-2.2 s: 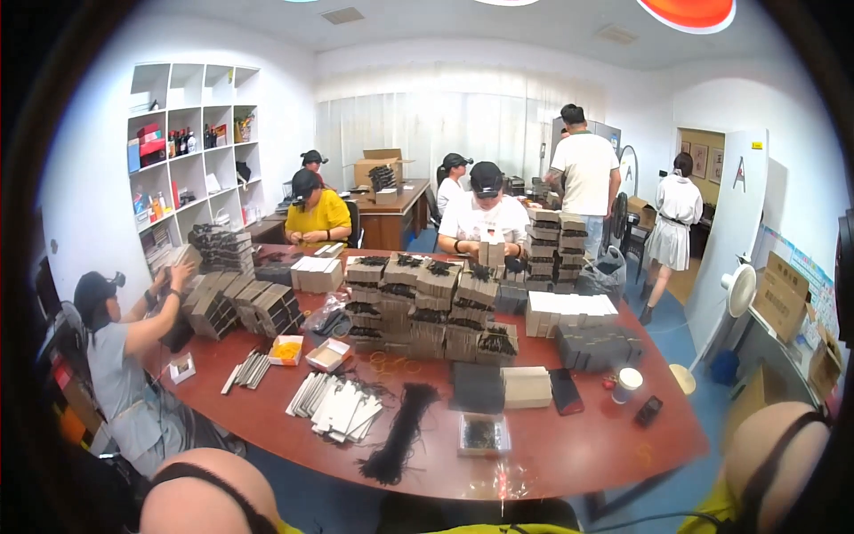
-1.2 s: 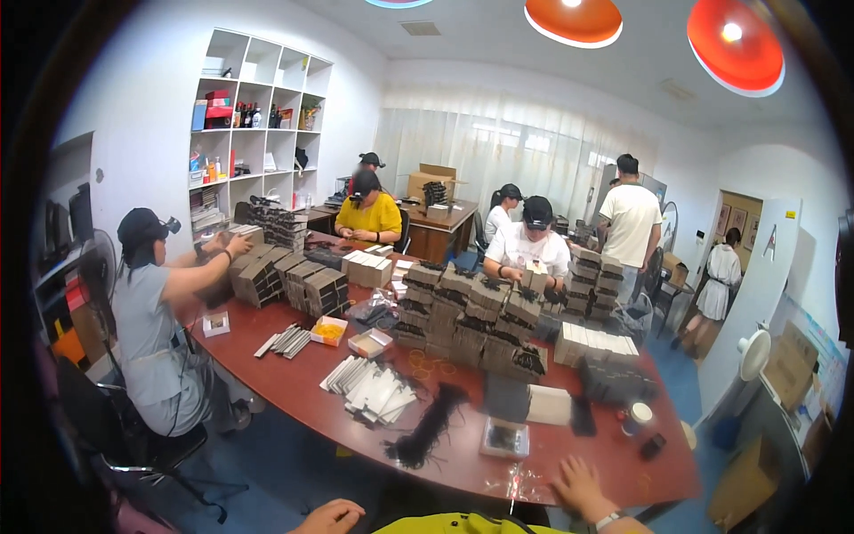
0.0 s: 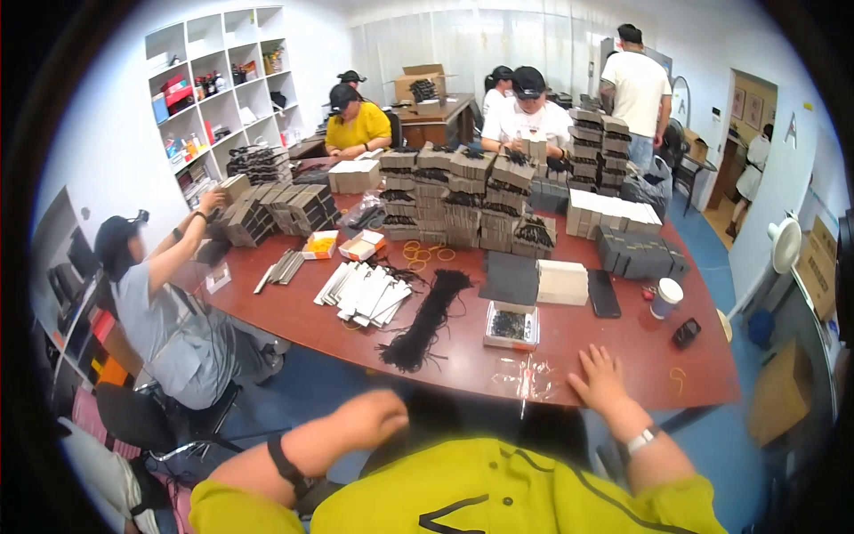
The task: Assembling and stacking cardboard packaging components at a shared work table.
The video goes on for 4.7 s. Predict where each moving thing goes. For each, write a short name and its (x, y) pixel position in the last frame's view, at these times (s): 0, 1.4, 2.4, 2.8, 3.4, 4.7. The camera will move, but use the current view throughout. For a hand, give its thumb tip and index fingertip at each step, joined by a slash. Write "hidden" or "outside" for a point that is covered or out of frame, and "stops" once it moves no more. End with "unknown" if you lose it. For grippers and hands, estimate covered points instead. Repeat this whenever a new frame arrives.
black card tag: hidden (510, 345) (536, 403) hidden hidden hidden
beige card tag: (562, 267) (562, 268) (538, 391) (528, 406) (525, 416) (535, 412)
left hand: (404, 423)/(402, 416) (482, 357)/(479, 357) (517, 390)/(529, 385) (519, 408)/(530, 399) (518, 420)/(523, 410) (522, 402)/(518, 396)
right hand: (570, 378)/(584, 352) (566, 302)/(570, 293) (558, 389)/(556, 382) (533, 422)/(533, 394) (530, 429)/(531, 423) (526, 434)/(548, 418)

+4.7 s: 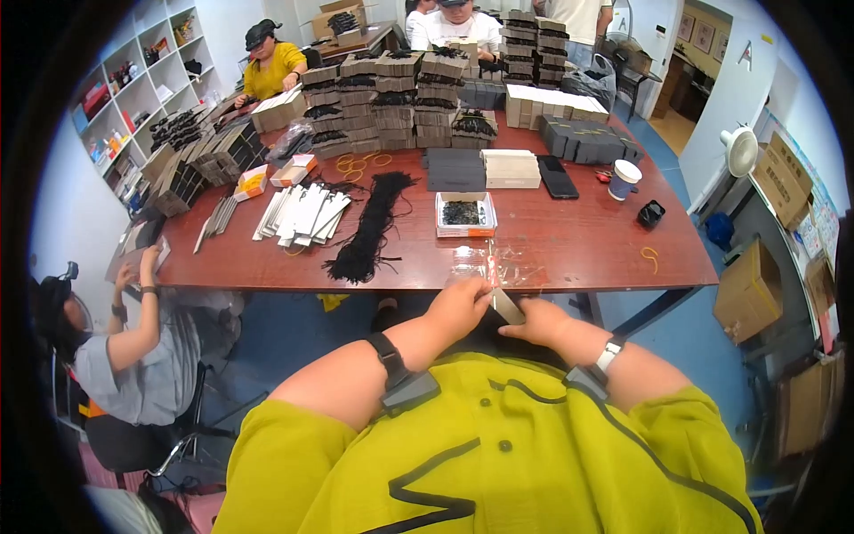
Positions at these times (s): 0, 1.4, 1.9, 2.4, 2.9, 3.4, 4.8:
beige card tag: (507, 307) (492, 298) stops
right hand: (503, 332)/(522, 312) (694, 512)/(611, 520) (733, 389)/(667, 411) (639, 486)/(555, 488) (643, 501)/(574, 519) (649, 487)/(583, 505) (541, 260)/(550, 238)

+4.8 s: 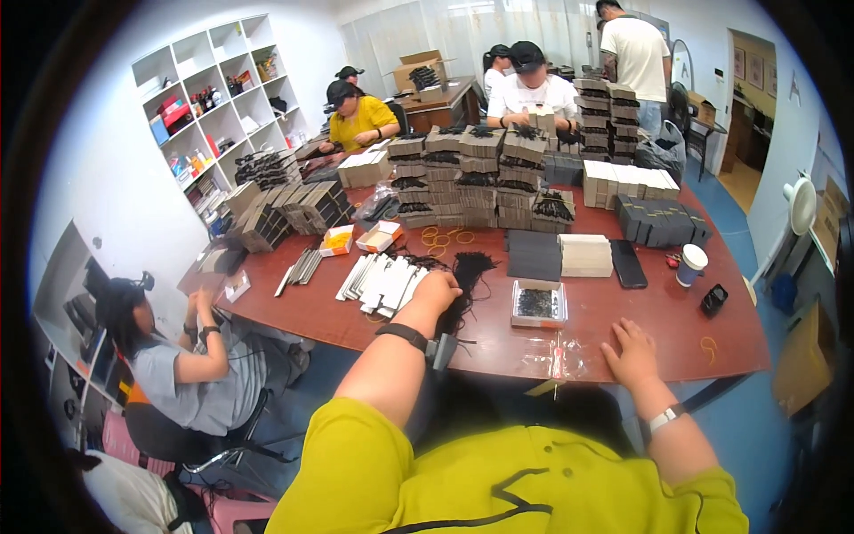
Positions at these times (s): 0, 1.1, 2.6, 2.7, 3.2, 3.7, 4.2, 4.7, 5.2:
single black cord: (460, 294) (448, 238) (482, 298) (466, 286) (500, 321) (557, 377) (562, 377) (550, 334) (524, 328)
left hand: (462, 294)/(453, 290) (435, 206)/(434, 211) (446, 286)/(443, 286) (419, 270)/(416, 271) (490, 333)/(499, 324) (548, 383)/(545, 381) (548, 387)/(545, 391) (525, 326)/(525, 329) (520, 326)/(521, 331)
right hand: (606, 348)/(617, 326) (606, 346)/(616, 326) (504, 311)/(506, 310) (500, 304)/(502, 302) (499, 336)/(494, 328) (567, 375)/(564, 384) (574, 388)/(577, 385) (577, 342)/(579, 341) (548, 313)/(551, 308)

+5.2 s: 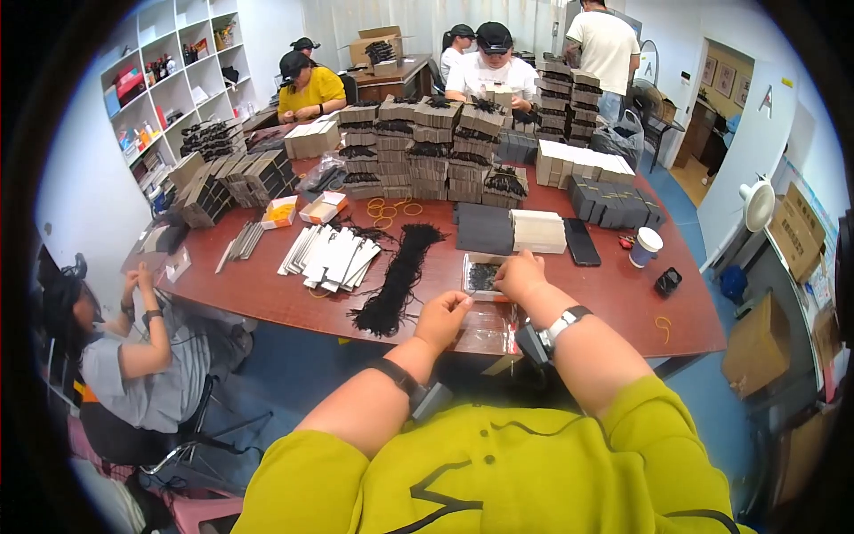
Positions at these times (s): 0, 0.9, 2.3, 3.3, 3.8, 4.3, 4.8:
single black cord: (474, 302) (486, 301) (486, 306) (500, 303) (501, 293) (506, 281) (507, 293)
small black safety pin: hidden (494, 273) (489, 305) (501, 298) hidden hidden hidden
left hand: (469, 300)/(470, 305) (482, 298)/(482, 298) (484, 311)/(483, 307) (495, 310)/(504, 309) (427, 282)/(423, 283) (412, 277)/(412, 274) (417, 281)/(414, 279)
right hand: (497, 287)/(500, 283) (495, 278)/(500, 274) (494, 307)/(500, 296) (501, 303)/(498, 301) (593, 270)/(585, 276) (614, 256)/(608, 256) (603, 260)/(597, 259)

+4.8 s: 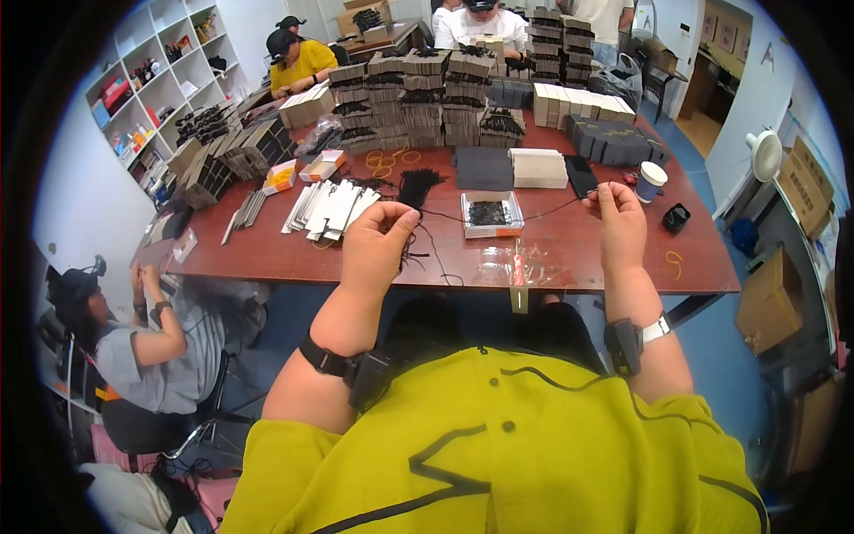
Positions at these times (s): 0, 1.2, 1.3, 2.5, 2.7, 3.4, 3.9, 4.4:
single black cord: (507, 222) (514, 259) (514, 257) (493, 278) (493, 279) (499, 287) (518, 248) (520, 259)
left hand: (415, 214)/(412, 213) (506, 268)/(504, 261) (509, 266)/(507, 258) (484, 272)/(468, 257) (487, 271)/(470, 257) (485, 299)/(490, 289) (507, 241)/(513, 238) (517, 273)/(512, 263)
right hand: (605, 187)/(598, 187) (521, 261)/(521, 261) (520, 262)/(521, 263) (506, 276)/(497, 281) (502, 283)/(496, 286) (503, 292)/(505, 290) (514, 268)/(512, 251) (527, 254)/(523, 258)

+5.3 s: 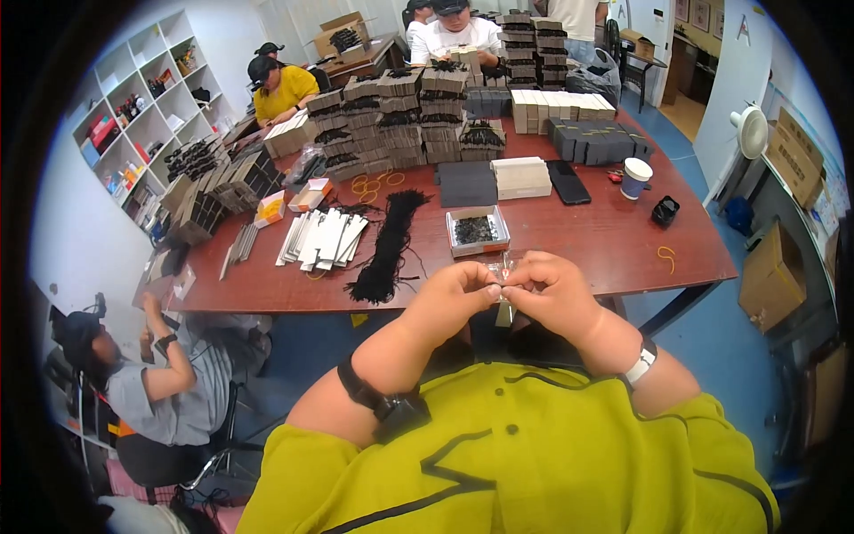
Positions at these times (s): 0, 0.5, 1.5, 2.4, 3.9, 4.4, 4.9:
beige card tag: (504, 314) (504, 314) (504, 314) (504, 314) (484, 359) (480, 357) (489, 355)
single black cord: (502, 286) (498, 288) (506, 290) (503, 328) (488, 355) (499, 348) (500, 345)
left hand: (496, 288)/(493, 289) (492, 298)/(486, 285) (467, 270)/(468, 273) (484, 302)/(485, 304) (479, 355)/(486, 354) stops
right hand: (509, 292)/(508, 287) (505, 291)/(502, 291) (529, 287)/(525, 289) (512, 352)/(505, 349) (496, 364)/(494, 359) (511, 327)/(509, 331) (514, 327)/(513, 332)

